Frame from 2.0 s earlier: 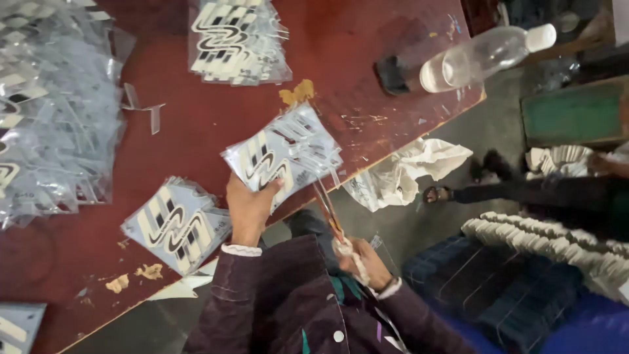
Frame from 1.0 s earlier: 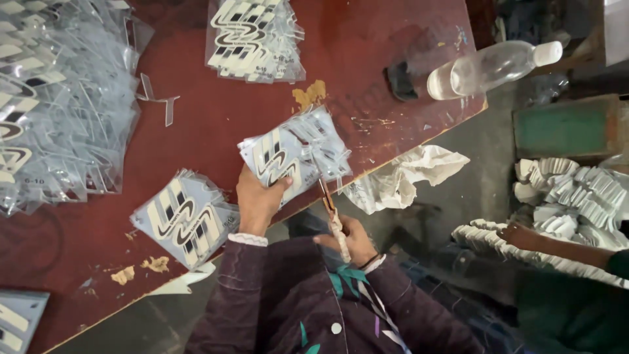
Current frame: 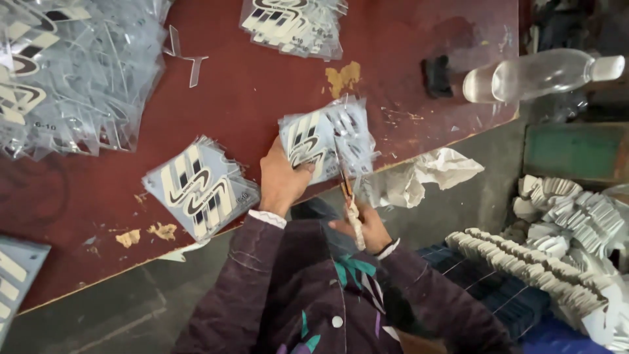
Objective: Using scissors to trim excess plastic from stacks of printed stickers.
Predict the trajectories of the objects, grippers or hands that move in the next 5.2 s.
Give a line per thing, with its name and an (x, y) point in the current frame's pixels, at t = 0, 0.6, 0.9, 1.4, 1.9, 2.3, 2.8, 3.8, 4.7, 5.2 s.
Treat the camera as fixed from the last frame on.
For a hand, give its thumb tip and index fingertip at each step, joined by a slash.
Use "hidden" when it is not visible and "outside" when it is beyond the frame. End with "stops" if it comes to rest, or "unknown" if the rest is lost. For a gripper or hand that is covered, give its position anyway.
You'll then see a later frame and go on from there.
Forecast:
large scissors with cloth-wrapped handles: (348, 193) (348, 193) (342, 184) (343, 185) (346, 195) (345, 174) (341, 167) (464, 224) (384, 172) (382, 155)
stack of blue-backed printed stickers: (322, 145) (323, 142) (323, 149) (327, 152) (320, 157) (310, 168) (311, 167) (271, 252) (369, 174) (372, 165)
left hand: (311, 163)/(296, 135) (311, 160)/(296, 134) (313, 167)/(299, 139) (313, 171)/(297, 143) (311, 176)/(292, 148) (303, 193)/(291, 162) (304, 175)/(294, 163) (294, 246)/(280, 229) (372, 173)/(363, 153) (371, 163)/(367, 134)
right hand: (334, 224)/(349, 219) (334, 223)/(342, 217) (323, 219)/(334, 205) (329, 216)/(336, 210) (336, 225)/(345, 227) (341, 207)/(352, 199) (346, 202)/(357, 199) (535, 266)/(478, 244) (388, 230)/(358, 179) (383, 197)/(380, 196)

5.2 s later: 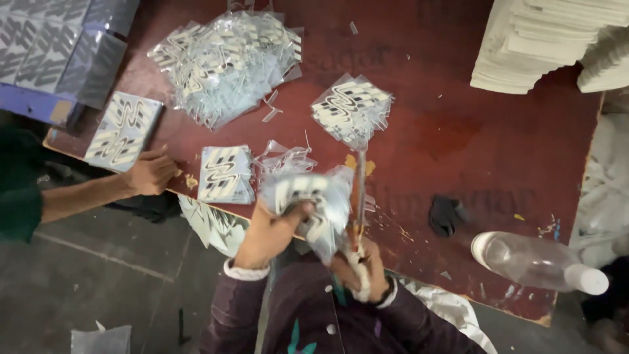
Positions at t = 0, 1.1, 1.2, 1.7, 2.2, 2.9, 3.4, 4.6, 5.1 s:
large scissors with cloth-wrapped handles: (358, 236) (321, 235) (330, 233) (350, 246) (380, 242) (406, 221) (396, 228) (424, 245) (430, 180)
stack of blue-backed printed stickers: (310, 206) (273, 146) (304, 147) (334, 169) (320, 159) (301, 199) (230, 177) (247, 171) (247, 171)
bunch of clear plastic offcuts: hidden hidden hidden hidden (363, 160) (363, 160) (363, 160) (392, 176) (365, 187)
left hand: (311, 206)/(318, 186) (259, 143)/(255, 125) (279, 150)/(274, 128) (310, 154)/(311, 136) (307, 150)/(310, 132) (289, 215)/(282, 198) (221, 172)/(213, 164) (398, 210)/(393, 183) (349, 213)/(350, 205)
right hand: (335, 265)/(336, 264) (299, 262)/(308, 251) (297, 268)/(307, 258) (311, 272)/(323, 257) (336, 273)/(344, 268) (381, 249)/(382, 247) (374, 243)/(381, 250) (394, 256)/(403, 259) (402, 199)/(415, 196)

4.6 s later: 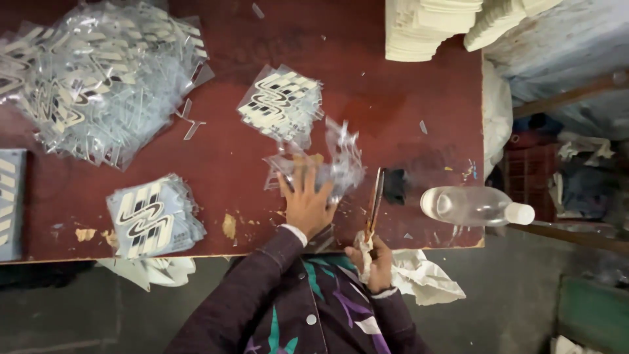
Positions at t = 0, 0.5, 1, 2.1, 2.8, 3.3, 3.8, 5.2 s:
large scissors with cloth-wrapped handles: (371, 228) (359, 161) (385, 177) stops
bunch of clear plastic offcuts: (322, 169) (299, 186) (279, 200) hidden (335, 252) (357, 307) (380, 292) (438, 316)
clear printed sticker sheets: hidden hidden hidden hidden hidden (322, 201) (351, 226) (305, 188)
left hand: (338, 201)/(326, 177) (292, 217)/(291, 209) (279, 227)/(268, 214) (207, 156)/(195, 141) (231, 158)/(231, 130) (360, 282)/(365, 276) (365, 230)/(364, 208) (342, 196)/(322, 172)
right hand: (348, 248)/(356, 247) (338, 189)/(348, 181) (297, 252)/(290, 184) unknown

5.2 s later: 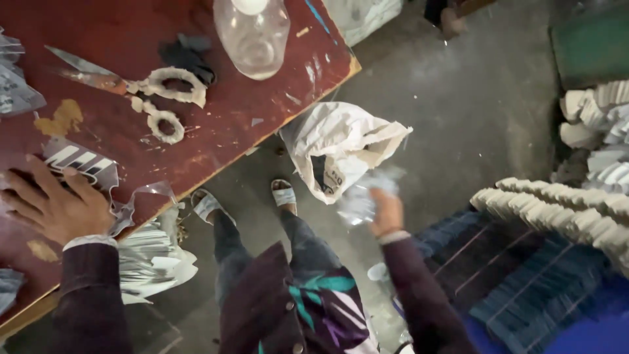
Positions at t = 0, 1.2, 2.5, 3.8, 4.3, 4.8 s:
stack of blue-backed printed stickers: (8, 290) (8, 290) (21, 258) (92, 134) (62, 145) (62, 145)
stack of blue-backed printed stickers: outside outside (11, 264) (107, 139) hidden hidden
stack of clear printed stickers: (15, 74) (15, 74) (15, 74) (15, 74) outside outside
clear printed sticker sheets: (84, 172) (106, 165) (16, 299) (86, 235) (73, 297) outside
left hand: (67, 168)/(30, 155) (74, 172)/(32, 172) outside (44, 259)/(57, 244) (37, 332)/(42, 320) outside
right hand: (372, 205)/(375, 189) (182, 150)/(175, 135) outside (110, 152)/(38, 96) (36, 108)/outside (27, 76)/outside

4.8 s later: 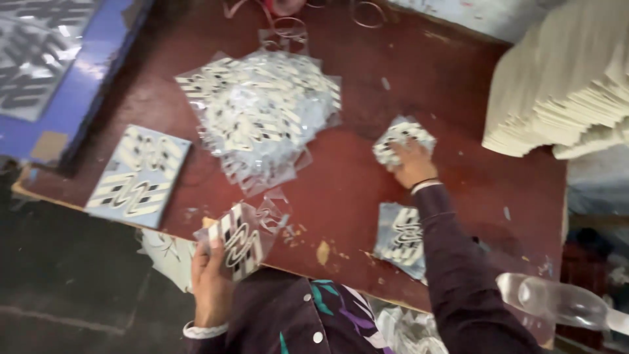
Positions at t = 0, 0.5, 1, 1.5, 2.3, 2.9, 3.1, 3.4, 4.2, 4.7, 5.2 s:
stack of clear printed stickers: (404, 144) (364, 134) stops
clear printed sticker sheets: (239, 239) (226, 233) (244, 208) (215, 223) (234, 211) (237, 213) (240, 210) (243, 202) (234, 183) (223, 210) (210, 242)
single clear printed sticker: hidden hidden hidden (233, 212) (252, 196) (302, 177) (283, 178) (254, 197) hidden hidden hidden
left hand: (215, 241)/(222, 228) (198, 226)/(209, 219) (225, 217)/(227, 207) (179, 207)/(212, 205) (191, 220)/(212, 212) (237, 236)/(204, 216) (226, 230)/(213, 214) (220, 226)/(216, 214) (218, 212)/(219, 212) (231, 194)/(223, 177) (188, 242)/(213, 233)
right hand: (389, 167)/(389, 143) (231, 139)/(217, 109) (231, 124)/(228, 108) (272, 199)/(255, 194) (265, 224)/(249, 214) (327, 200)/(310, 181) (279, 221)/(263, 206) (247, 241)/(237, 224) (249, 223)/(233, 211) unknown

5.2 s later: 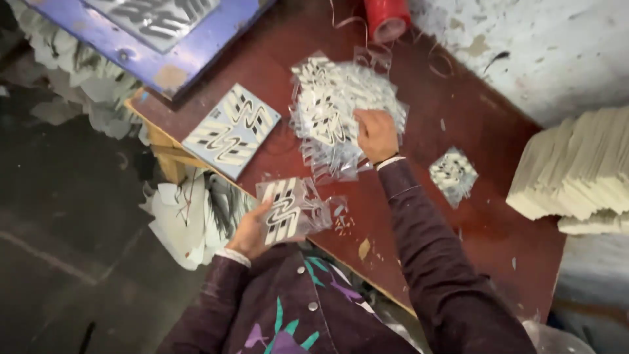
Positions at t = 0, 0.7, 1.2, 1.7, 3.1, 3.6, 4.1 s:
large scissors with cloth-wrapped handles: (458, 286) (458, 286) (458, 286) (458, 286) (458, 286) (458, 286) (439, 293)
clear printed sticker sheets: (287, 208) (268, 213) (269, 225) (261, 222) (331, 213) (360, 231) (383, 219)
single clear printed sticker: hidden hidden (319, 124) (332, 158) hidden hidden hidden
left hand: (270, 202)/(290, 202) (236, 201)/(272, 203) (246, 209)/(271, 215) (233, 206)/(260, 208) (329, 222)/(335, 205) (345, 224)/(351, 222) (355, 217)/(373, 205)
right hand: (358, 129)/(348, 120) (280, 243)/(279, 236) (293, 134)/(317, 113) (346, 187)/(334, 170) (347, 226)/(356, 216) (394, 272)/(413, 260) (426, 310)/(434, 318)

